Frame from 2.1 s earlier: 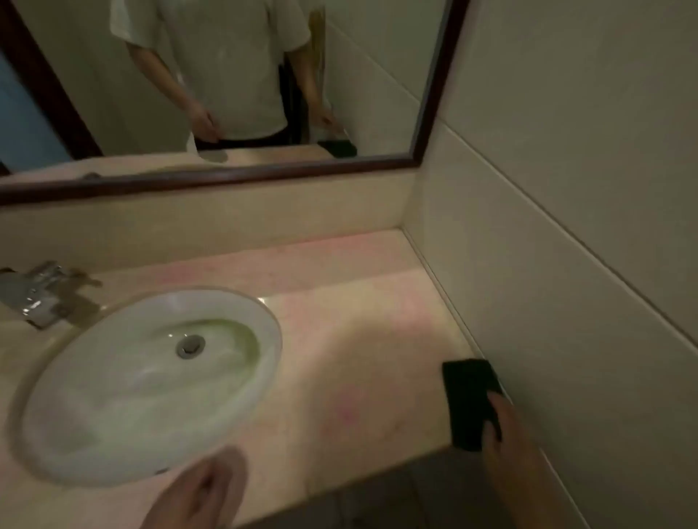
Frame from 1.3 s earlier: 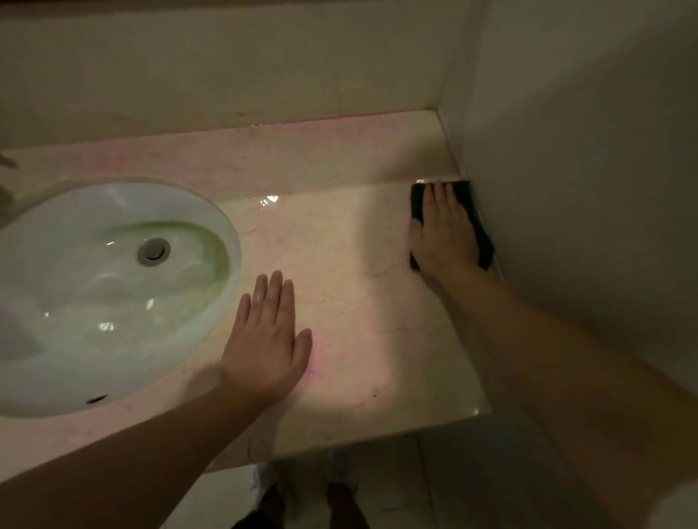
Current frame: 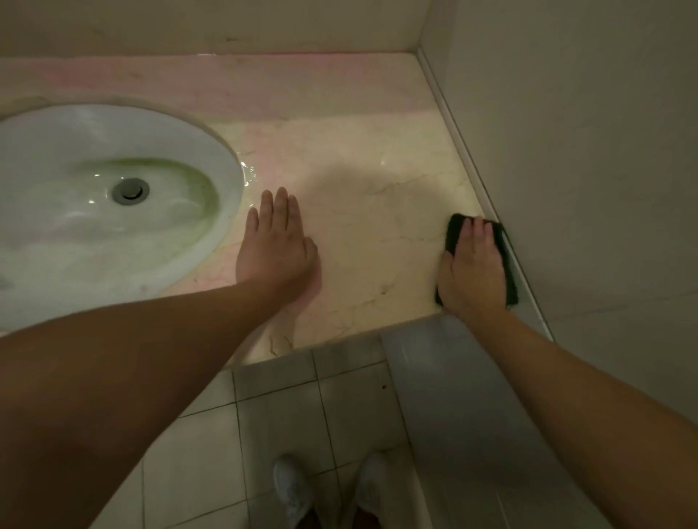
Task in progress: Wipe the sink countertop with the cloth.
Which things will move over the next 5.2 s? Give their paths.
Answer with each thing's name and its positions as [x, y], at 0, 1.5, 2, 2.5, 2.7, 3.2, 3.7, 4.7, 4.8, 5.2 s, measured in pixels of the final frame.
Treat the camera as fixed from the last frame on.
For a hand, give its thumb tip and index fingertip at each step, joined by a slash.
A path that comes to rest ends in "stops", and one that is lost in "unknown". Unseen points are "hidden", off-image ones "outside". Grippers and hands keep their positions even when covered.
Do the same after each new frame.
dark green cloth: [477, 262] [405, 82] [339, 85] [371, 129] [350, 83] [265, 77] [348, 75] [314, 238] [321, 227] [348, 258]
left hand: [304, 234]/[287, 196] [282, 107]/[249, 84] [278, 109]/[249, 85] [275, 108]/[248, 83] [275, 110]/[248, 83] [272, 112]/[246, 88] [275, 112]/[247, 86] [348, 226]/[306, 197] [360, 217]/[316, 190] [386, 259]/[357, 220]
right hand: [454, 252]/[478, 225] [386, 70]/[405, 48] [314, 73]/[329, 46] [348, 131]/[339, 109] [324, 82]/[323, 55] [249, 79]/[234, 76] [325, 74]/[316, 53] [383, 199]/[382, 168] stops

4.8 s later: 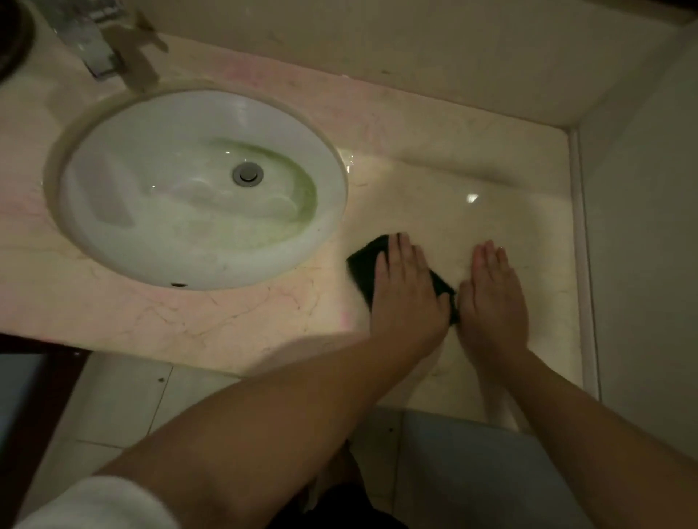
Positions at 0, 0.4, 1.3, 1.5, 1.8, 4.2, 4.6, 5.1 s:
dark green cloth: [399, 281] [413, 323] [423, 341] [269, 333] [289, 321] [219, 61] [268, 67] [270, 60]
left hand: [442, 288]/[408, 244] [451, 343]/[438, 290] [454, 362]/[441, 304] [309, 345]/[286, 292] [327, 334]/[312, 280] unknown
right hand: [472, 282]/[486, 249] [470, 278]/[482, 245] [469, 279]/[482, 247] [467, 280]/[484, 249] [456, 280]/[485, 253] [189, 82]/[168, 51] [230, 77]/[225, 56] [229, 86]/[227, 61]

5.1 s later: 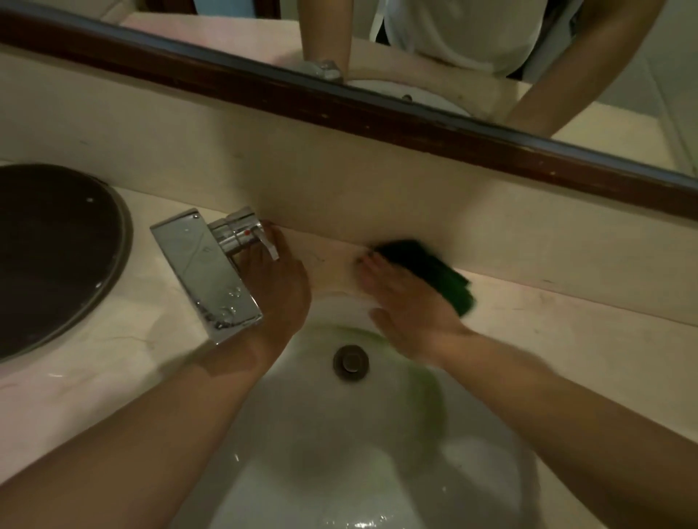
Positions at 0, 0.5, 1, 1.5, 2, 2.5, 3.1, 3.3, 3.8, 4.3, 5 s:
dark green cloth: [423, 278] [417, 273] [461, 303] [352, 269] [347, 262] [448, 283] [513, 307] [595, 325] outside [665, 400] outside
left hand: [289, 261]/[266, 229] [290, 260]/[266, 227] [295, 282]/[277, 257] [297, 279]/[286, 280] [294, 270]/[281, 260] [284, 266]/[263, 236] [424, 294]/[389, 262] [459, 296]/[424, 267] [512, 327]/[476, 293] [516, 335]/[479, 298] outside
right hand: [372, 308]/[361, 267] [374, 296]/[356, 256] [451, 343]/[442, 300] [384, 273]/[385, 250] [319, 285]/[298, 247] [420, 304]/[401, 265] [489, 317]/[472, 279] [570, 333]/[546, 296] [695, 457]/outside [626, 399]/[632, 361] outside

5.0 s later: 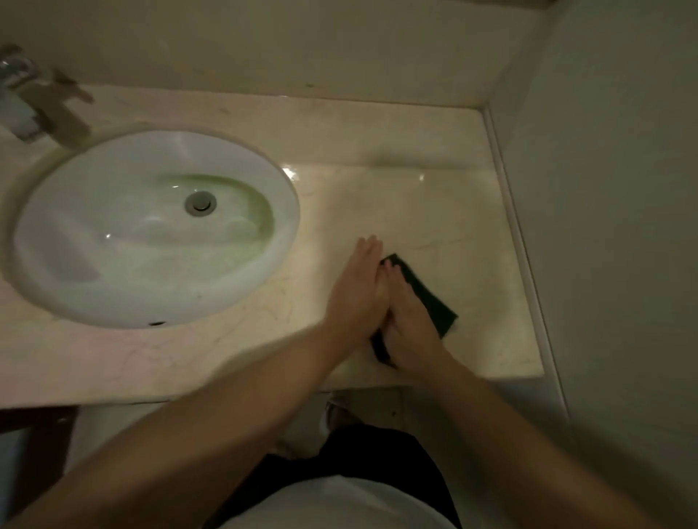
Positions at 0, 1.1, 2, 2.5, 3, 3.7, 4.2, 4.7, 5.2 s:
dark green cloth: [412, 309] [213, 326] outside outside outside outside outside outside outside
left hand: [377, 271]/[372, 241] [233, 339]/[205, 300] outside outside outside outside outside outside outside
right hand: [378, 298]/[379, 268] [264, 347]/[283, 306] outside/[27, 293] outside/[32, 295] outside outside outside outside outside

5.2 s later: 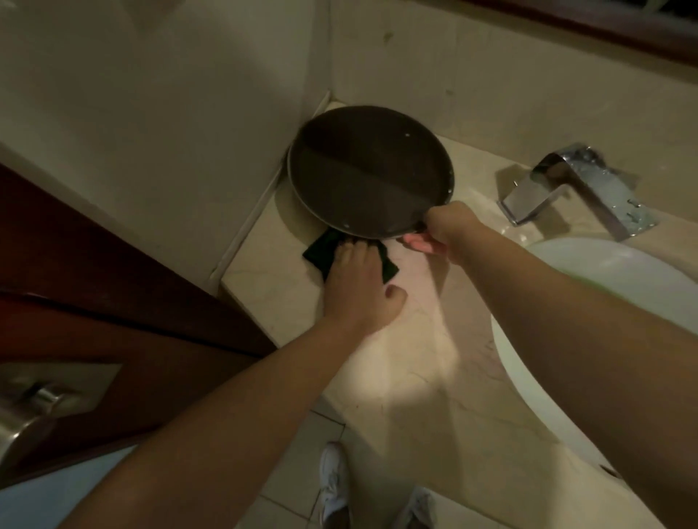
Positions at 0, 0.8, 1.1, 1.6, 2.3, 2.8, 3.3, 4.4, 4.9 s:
dark green cloth: [349, 256] [310, 304] [267, 281] [506, 406] [470, 267] [490, 310] [434, 302] [381, 356] [475, 422]
left hand: [396, 288]/[376, 258] [342, 327]/[323, 276] [301, 290]/[258, 253] [523, 452]/[525, 385] [490, 297]/[479, 245] [509, 351]/[510, 309] [450, 337]/[451, 290] [416, 396]/[399, 334] [435, 415]/[465, 386]
right hand: [428, 219]/[418, 223] [442, 322]/[464, 294] [599, 469]/[651, 466] [601, 465]/[646, 448] [570, 444]/[605, 420] [573, 443]/[609, 416] [573, 444]/[606, 420] [620, 464]/[610, 426] [435, 462]/[505, 409]

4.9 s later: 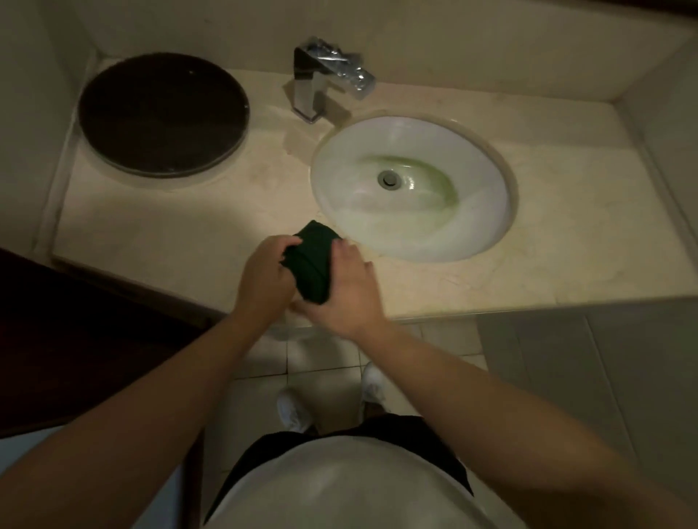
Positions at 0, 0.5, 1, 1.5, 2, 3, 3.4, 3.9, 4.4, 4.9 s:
dark green cloth: [313, 261] [375, 213] [425, 183] [424, 184] [312, 283] [296, 268] [311, 266] [291, 160] [341, 194] [366, 105]
left hand: [284, 269]/[298, 240] [364, 246]/[366, 187] [417, 180]/[418, 173] [422, 193]/[420, 178] [291, 294]/[299, 279] [229, 247]/[211, 222] [232, 251]/[192, 226] [230, 255]/[193, 230] [278, 200]/[251, 169] [305, 142]/[277, 122]
right hand: [294, 297]/[332, 245] [383, 208]/[368, 203] [435, 153]/[431, 184] [434, 160]/[437, 189] [323, 268]/[315, 250] [257, 297]/[246, 261] [274, 279]/[280, 238] [261, 161]/[269, 129] [347, 174]/[339, 161] [334, 112]/[327, 96]

